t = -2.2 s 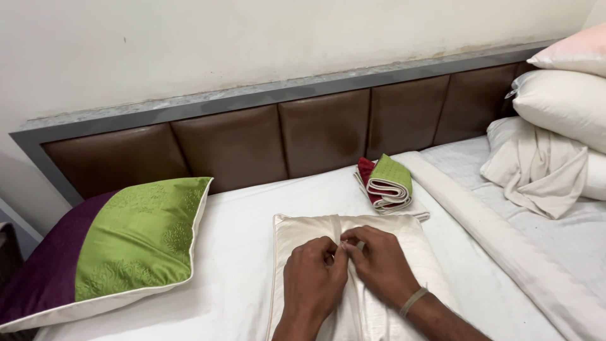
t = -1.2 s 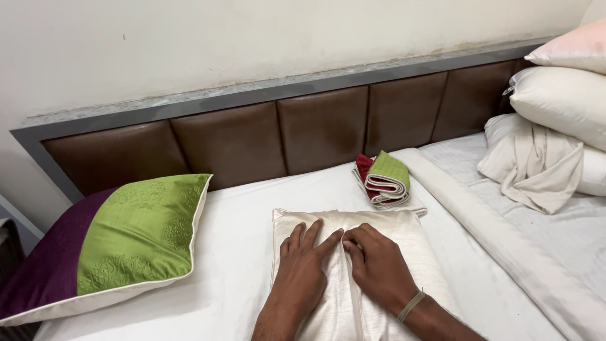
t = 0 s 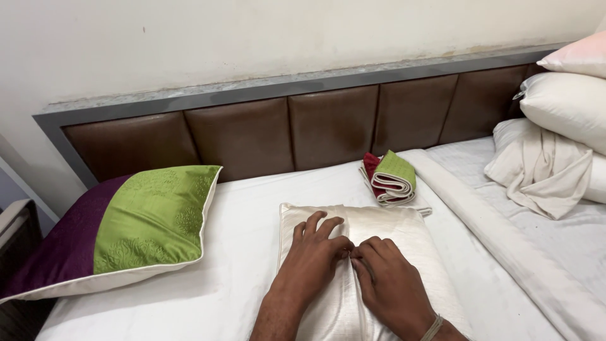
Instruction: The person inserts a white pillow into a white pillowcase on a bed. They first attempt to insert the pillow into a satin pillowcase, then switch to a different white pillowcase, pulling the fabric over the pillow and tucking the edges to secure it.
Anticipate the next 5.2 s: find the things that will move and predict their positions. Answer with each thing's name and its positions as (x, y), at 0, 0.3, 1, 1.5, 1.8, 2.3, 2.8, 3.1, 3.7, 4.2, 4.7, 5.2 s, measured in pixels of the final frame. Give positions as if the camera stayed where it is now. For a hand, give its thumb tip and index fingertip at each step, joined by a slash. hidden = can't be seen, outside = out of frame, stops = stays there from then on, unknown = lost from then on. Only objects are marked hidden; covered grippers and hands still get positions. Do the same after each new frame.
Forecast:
green and red satin cushion with cream back: (367, 278) (368, 279) (369, 278) (369, 278) (370, 280) (367, 280) (368, 282) (372, 281) (370, 280) (371, 278) (360, 275) (299, 191)
left hand: (336, 257)/(350, 249) (343, 254)/(345, 250) (342, 248)/(344, 247) (341, 249)/(345, 249) (337, 255)/(350, 256) (346, 285)/(355, 278) (348, 278)/(354, 275) (355, 285)/(358, 277) (360, 280)/(361, 275) (311, 245)/(304, 228) (301, 259)/(286, 272) (224, 205)/(207, 196)
right hand: (354, 264)/(356, 258) (353, 268)/(353, 257) (358, 297)/(357, 282) (360, 312)/(362, 301) (361, 304)/(362, 295) (360, 316)/(364, 310) (363, 340)/(367, 340) outside/(370, 340) (353, 334)/(376, 332) (381, 325)/(396, 317) (423, 256)/(432, 277) (360, 200)/(369, 193)

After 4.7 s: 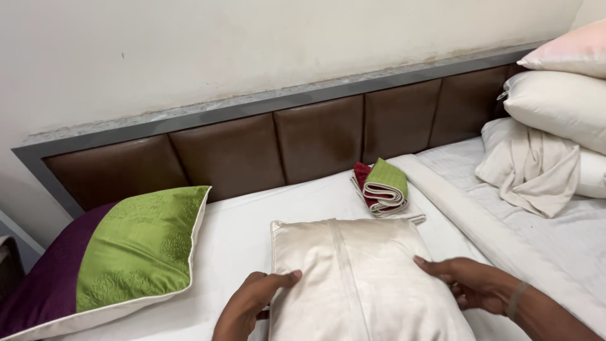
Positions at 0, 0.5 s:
green and red satin cushion with cream back: (360, 287) (289, 207)
left hand: (298, 276)/(284, 290) (213, 229)/(195, 220)
right hand: (421, 262)/(432, 282) (352, 212)/(361, 203)

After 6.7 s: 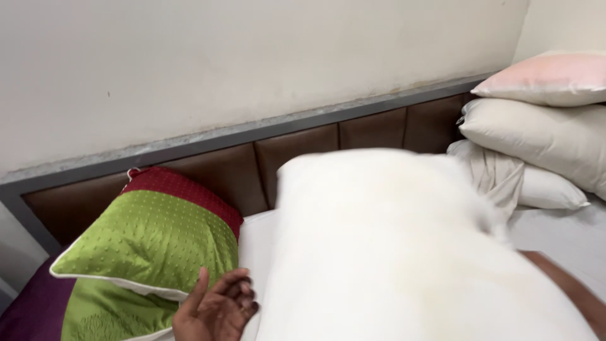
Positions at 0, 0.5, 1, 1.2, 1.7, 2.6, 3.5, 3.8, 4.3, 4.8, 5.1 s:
white pillow: hidden (339, 305) (337, 277) (333, 273) (341, 283) (392, 332) stops
white pillowcase: hidden (382, 239) (382, 239) (381, 236) (369, 138) (307, 250) (293, 250) (317, 285) (322, 287) (319, 288) (322, 296)

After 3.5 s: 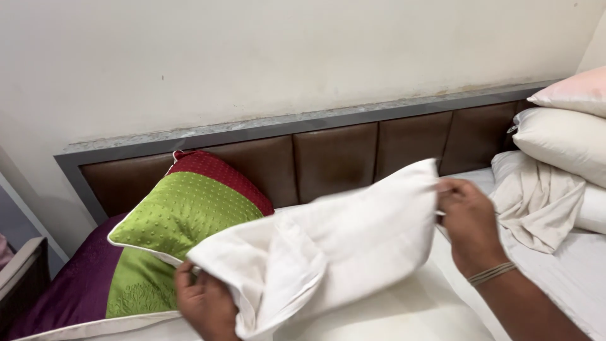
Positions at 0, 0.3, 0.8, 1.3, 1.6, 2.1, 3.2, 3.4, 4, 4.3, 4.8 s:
white pillowcase: (322, 248) (343, 284) (349, 288) (348, 288) (347, 297) (359, 295) (378, 279) (361, 295) (366, 290) (363, 303) (358, 301)
left hand: (213, 260)/(203, 255) (223, 262)/(220, 261) (325, 294)/(314, 289) outside outside/(295, 340) (266, 276)/(259, 267) (254, 269)/(249, 271) (235, 271)/(248, 265) (252, 262)/(246, 257) (282, 303)/(275, 299) (287, 305)/(269, 309)
right hand: (434, 193)/(428, 192) (479, 225)/(459, 228) (433, 275)/(425, 250) (458, 312)/(459, 301) (436, 313)/(444, 317) outside/(428, 289) (484, 206)/(479, 194) (455, 247)/(450, 222) (470, 246)/(462, 252) (437, 290)/(440, 282) (431, 281)/(437, 281)

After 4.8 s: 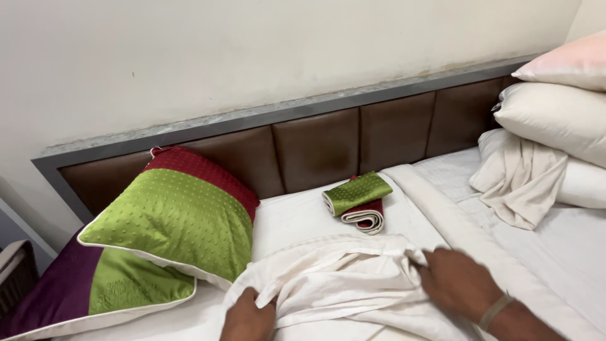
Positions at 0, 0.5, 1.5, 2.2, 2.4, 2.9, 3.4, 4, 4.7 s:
white pillowcase: (343, 286) (326, 249) (328, 260) (326, 247) (319, 248) (301, 159) (310, 223) (326, 231) (319, 220)
left hand: (275, 294)/(259, 298) (230, 194)/(225, 193) (240, 304)/(244, 287) (267, 284)/(250, 271) (260, 275)/(252, 263) (252, 202)/(229, 174) (240, 277)/(240, 265) (261, 270)/(259, 254) (249, 262)/(247, 242)
right hand: (418, 263)/(425, 262) (395, 172)/(383, 177) (431, 273)/(416, 250) (414, 238)/(411, 242) (384, 252)/(391, 245) (389, 170)/(386, 147) (390, 241)/(381, 222) (394, 241)/(407, 227) (405, 215)/(394, 209)

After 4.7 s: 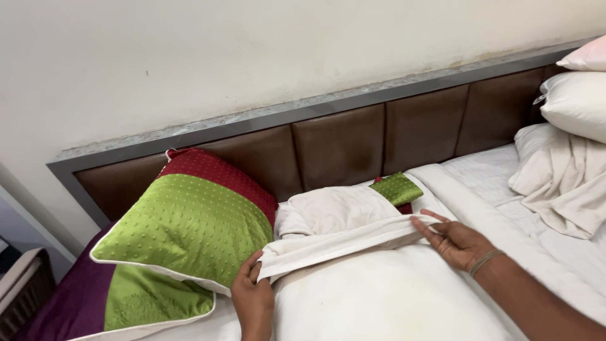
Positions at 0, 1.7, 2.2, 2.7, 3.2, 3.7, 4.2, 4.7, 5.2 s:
white pillow: (379, 301) (378, 293) (377, 292) (368, 290) (370, 293) (379, 303) (371, 301) (367, 300) (384, 308)
white pillowcase: (339, 229) (329, 220) (329, 220) (327, 219) (327, 221) (323, 228) (322, 227) (318, 229) (323, 233)
left hand: (265, 275)/(262, 253) (261, 280)/(261, 268) unknown
right hand: (433, 224)/(419, 216) (437, 253)/(433, 250) (463, 295)/(456, 288) (484, 321)/(473, 309) (443, 267)/(434, 257) (431, 261)/(420, 251) (375, 235)/(367, 227) (342, 299)/(309, 285) (338, 276)/(321, 258)

